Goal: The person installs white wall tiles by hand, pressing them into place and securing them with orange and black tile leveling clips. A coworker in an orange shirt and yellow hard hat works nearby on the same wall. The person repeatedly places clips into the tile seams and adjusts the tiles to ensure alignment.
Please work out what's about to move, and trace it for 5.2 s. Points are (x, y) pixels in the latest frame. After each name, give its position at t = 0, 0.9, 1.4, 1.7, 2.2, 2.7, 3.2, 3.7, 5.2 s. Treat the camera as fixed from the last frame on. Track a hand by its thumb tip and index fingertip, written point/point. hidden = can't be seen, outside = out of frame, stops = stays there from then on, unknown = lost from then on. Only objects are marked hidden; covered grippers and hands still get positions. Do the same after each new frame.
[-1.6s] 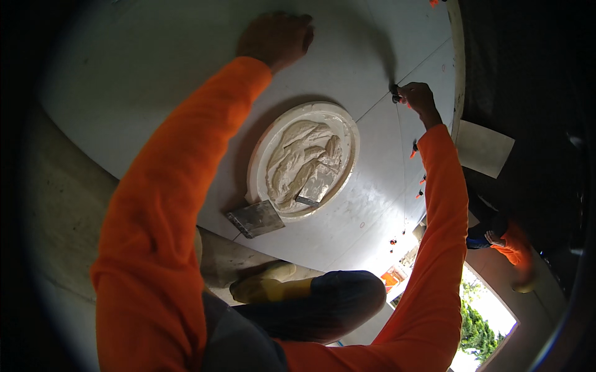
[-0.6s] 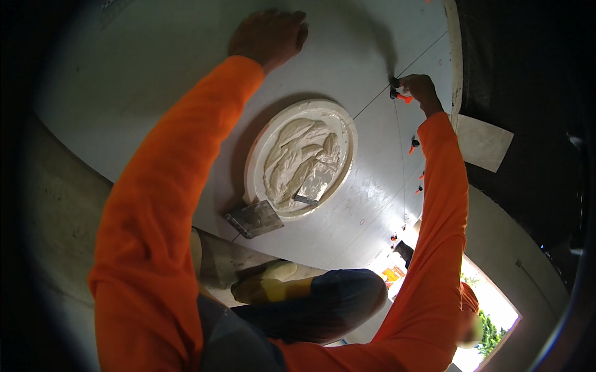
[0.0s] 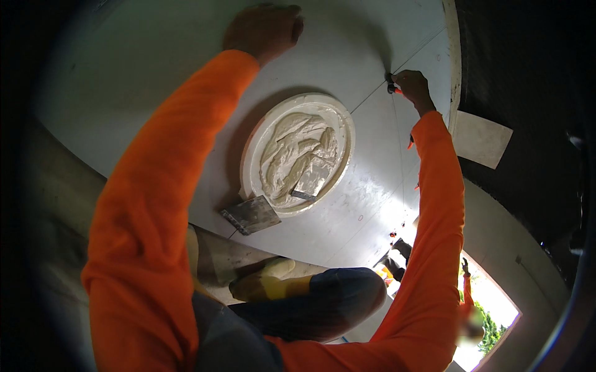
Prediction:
orange and black tile leveling clip: (392, 77) (395, 80) (395, 80) (398, 77) (396, 81) (406, 78) (419, 117) (413, 141) (413, 141)
left hand: (298, 22)/(286, 18) (298, 21)/(287, 18) (297, 21)/(286, 21) (299, 20)/(288, 20) (300, 19)/(288, 17) (293, 20)/(280, 20) (283, 18)/(265, 15) (279, 7)/(261, 3) (284, 14)/outside
right hand: (391, 76)/(395, 82) (396, 76)/(398, 82) (399, 77)/(399, 82) (402, 71)/(401, 77) (401, 80)/(399, 81) (409, 69)/(411, 77) (418, 126)/(422, 126) (334, 174)/(352, 162) (384, 91)/(387, 86)

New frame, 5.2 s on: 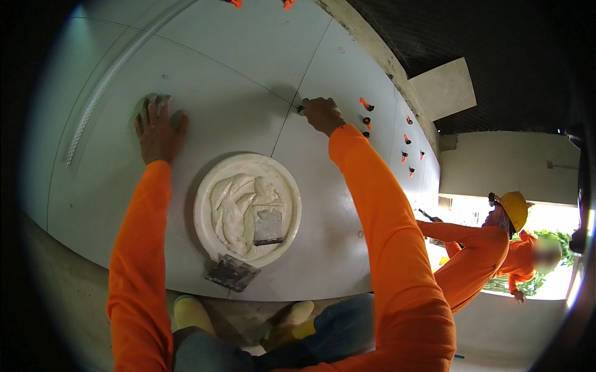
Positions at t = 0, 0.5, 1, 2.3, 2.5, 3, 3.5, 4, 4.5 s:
right hand: (304, 115)/(306, 109) (303, 114)/(313, 114) (313, 114)/(315, 115) (291, 110)/(294, 109) (293, 113)/(295, 111) (295, 116)/(298, 113) (286, 110)/(292, 108) (291, 111)/(299, 112) (297, 112)/(308, 113)

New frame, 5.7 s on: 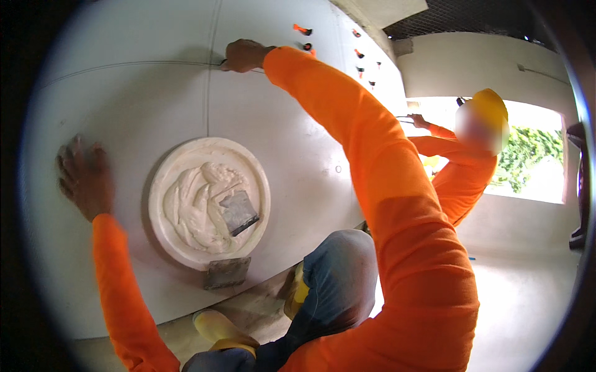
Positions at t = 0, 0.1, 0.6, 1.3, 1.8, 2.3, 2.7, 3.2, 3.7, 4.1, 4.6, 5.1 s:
orange and black tile leveling clip: (225, 64) (225, 64) (224, 62) (226, 60) (226, 57) (226, 54) (211, 55) (196, 54) (201, 55) (199, 53) (214, 56) (217, 56)
right hand: (224, 69)/(238, 66) (223, 71)/(231, 64) (226, 67)/(230, 62) (235, 63)/(239, 61) (226, 63)/(238, 55) (223, 57)/(240, 49) (281, 111)/(285, 92) stops

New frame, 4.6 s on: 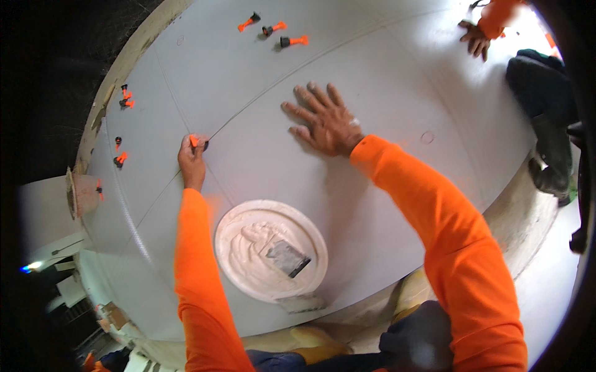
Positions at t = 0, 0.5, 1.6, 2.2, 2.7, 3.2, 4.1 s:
left hand: (201, 136)/(201, 138) (205, 136)/(205, 133) (189, 187)/(177, 177) (210, 170)/(194, 156) (209, 168)/(201, 151) (214, 159)/(209, 142) (180, 195)/(168, 188)
right hand: (296, 127)/(288, 104) (297, 130)/(289, 103) (249, 145)/(242, 118) (244, 149)/(236, 122) (219, 163)/(209, 141) (254, 172)/(235, 147) (248, 174)/(233, 154)

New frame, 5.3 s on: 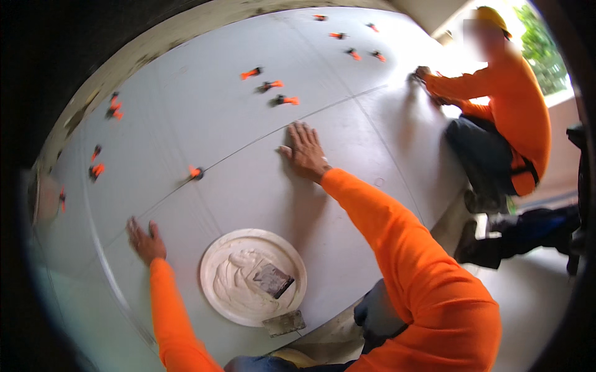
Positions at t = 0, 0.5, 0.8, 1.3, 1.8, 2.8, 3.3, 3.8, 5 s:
orange and black tile leveling clip: (196, 173) (199, 173) (204, 168) (214, 158) (213, 159) (211, 162) stops
left hand: (151, 222)/(132, 217) (157, 216)/(136, 212) (157, 215)/(136, 211) (157, 213)/(138, 209) stops
right hand: (284, 146)/(291, 126) (207, 170)/(204, 165) (210, 166)/(220, 157) (220, 154)/(225, 151) (220, 152)/(225, 148) (221, 154)/(224, 155) (219, 157)/(220, 157) (208, 163)/(217, 155) (216, 160)/(223, 147)

